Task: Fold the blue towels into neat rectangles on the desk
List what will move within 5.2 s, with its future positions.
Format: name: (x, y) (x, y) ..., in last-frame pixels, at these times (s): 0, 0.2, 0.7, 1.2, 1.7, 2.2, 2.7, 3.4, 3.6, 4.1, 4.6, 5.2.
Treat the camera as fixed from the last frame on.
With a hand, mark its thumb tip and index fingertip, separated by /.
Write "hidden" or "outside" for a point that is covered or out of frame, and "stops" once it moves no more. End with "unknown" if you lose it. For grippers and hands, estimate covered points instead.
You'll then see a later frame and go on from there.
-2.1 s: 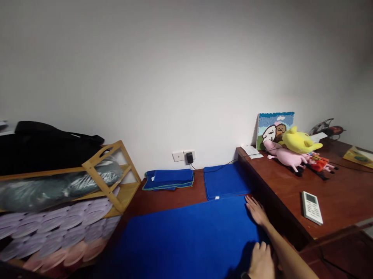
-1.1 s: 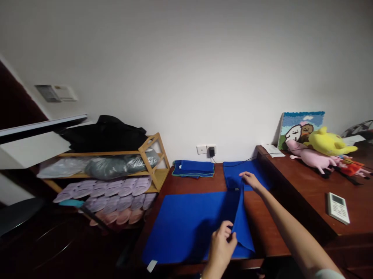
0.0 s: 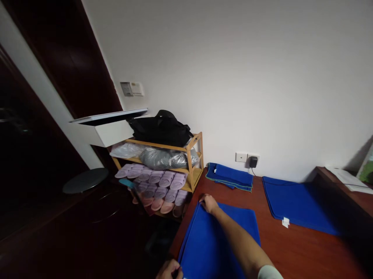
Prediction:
blue towel with white tag: (213, 244) (215, 244) (224, 237) outside (295, 275) outside outside (240, 245) (239, 244) (241, 245) (240, 242) (236, 239)
right hand: (202, 203)/(198, 203) (204, 198)/(202, 198) (272, 201)/(264, 196) (341, 230)/(320, 217) outside/(355, 229) outside outside (268, 256)/(266, 241) (267, 244)/(264, 229) (269, 231)/(269, 218) (263, 222)/(267, 213) (265, 223)/(267, 213)

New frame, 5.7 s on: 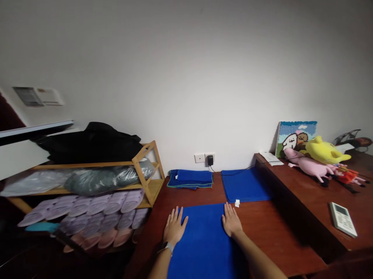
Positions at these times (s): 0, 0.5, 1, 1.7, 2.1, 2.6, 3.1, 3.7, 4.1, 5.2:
blue towel with white tag: (202, 240) (196, 234) (204, 236) (205, 238) (196, 234) (202, 238) (197, 235) (202, 240) (203, 239) (196, 238)
left hand: (187, 217)/(181, 207) (213, 213)/(212, 202) (197, 215)/(191, 205) (201, 215)/(197, 203) (221, 218)/(217, 207) (190, 215)/(184, 206) (224, 226)/(221, 213) (184, 236)/(178, 224) (197, 237)/(193, 222) (210, 257)/(211, 237)
right hand: (222, 214)/(225, 204) (222, 213)/(224, 203) (222, 214)/(224, 203) (222, 214)/(225, 203) (222, 214)/(224, 203) (222, 214)/(225, 203) (224, 227)/(225, 215) (224, 226)/(226, 214) (226, 238)/(227, 224) (228, 256)/(229, 239)

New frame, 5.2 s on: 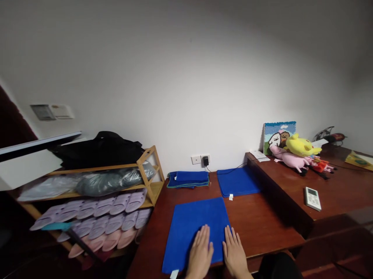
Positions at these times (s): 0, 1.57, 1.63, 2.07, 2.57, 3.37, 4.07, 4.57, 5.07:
right hand: (223, 243)/(224, 229) (224, 243)/(225, 229) (224, 243)/(225, 229) (224, 243)/(225, 229) (224, 243)/(225, 230) (224, 235)/(224, 223) (222, 229)/(223, 218) (221, 220)/(223, 211) (220, 217)/(221, 207)

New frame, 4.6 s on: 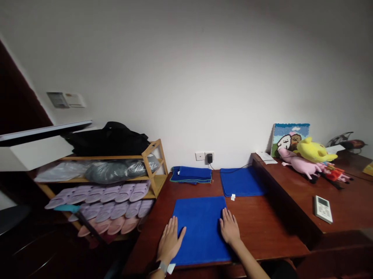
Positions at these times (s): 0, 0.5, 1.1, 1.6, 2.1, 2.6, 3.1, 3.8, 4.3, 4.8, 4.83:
blue towel with white tag: (200, 228) (194, 228) (200, 228) (198, 227) (193, 223) (198, 224) (195, 221) (197, 224) (194, 223) (199, 226) (200, 227)
left hand: (184, 229)/(175, 217) (218, 221)/(216, 209) (186, 219)/(181, 209) (186, 219)/(181, 209) (215, 209)/(213, 200) (182, 206)/(178, 199) (218, 205)/(216, 197) (183, 206)/(177, 200) (216, 212)/(214, 202) (185, 220)/(180, 211) (185, 220)/(180, 211)
right hand: (221, 218)/(223, 209) (220, 215)/(221, 205) (220, 213)/(222, 204) (218, 204)/(220, 196) (219, 205)/(220, 196) (218, 204)/(220, 196) (219, 204)/(220, 196) (218, 204)/(220, 196) (220, 210)/(221, 201) unknown

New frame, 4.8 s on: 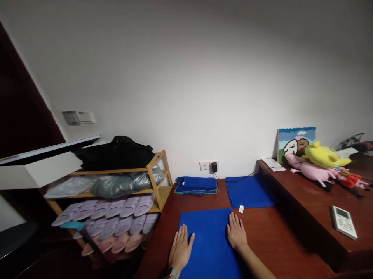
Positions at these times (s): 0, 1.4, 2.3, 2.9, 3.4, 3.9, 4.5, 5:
blue towel with white tag: (208, 244) (205, 242) (195, 237) (190, 244) (188, 250) (181, 272) (256, 242) (256, 195)
stack of folded blue towels: (250, 191) (250, 191) (250, 191) (263, 237) (313, 259) stops
left hand: (192, 237)/(186, 226) (185, 250)/(181, 236) (171, 250)/(169, 238) (160, 260)/(162, 248) unknown
right hand: (228, 226)/(230, 216) (229, 252)/(231, 236) (240, 212)/(241, 204) (246, 271)/(243, 253) outside (231, 254)/(225, 251) (284, 196)/(279, 197) (296, 201)/(289, 199)

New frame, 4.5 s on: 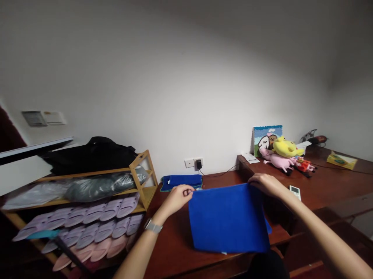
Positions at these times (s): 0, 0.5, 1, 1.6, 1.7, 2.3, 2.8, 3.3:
blue towel with white tag: (227, 219) (231, 184) (234, 212) (232, 198) (234, 193) (230, 182) (235, 210) (234, 212)
left hand: (191, 191)/(194, 191) (208, 198)/(212, 196) (213, 235)/(218, 233) (209, 212)/(213, 211) (206, 196)/(209, 194) (205, 167)/(207, 166) (212, 228)/(217, 228) (214, 241)/(219, 240)
right hand: (250, 181)/(248, 182) (262, 185)/(257, 184) (266, 227)/(262, 227) (267, 204)/(260, 199) (267, 191)/(260, 185) (256, 162)/(252, 161) (267, 220)/(263, 221) (268, 229)/(264, 228)

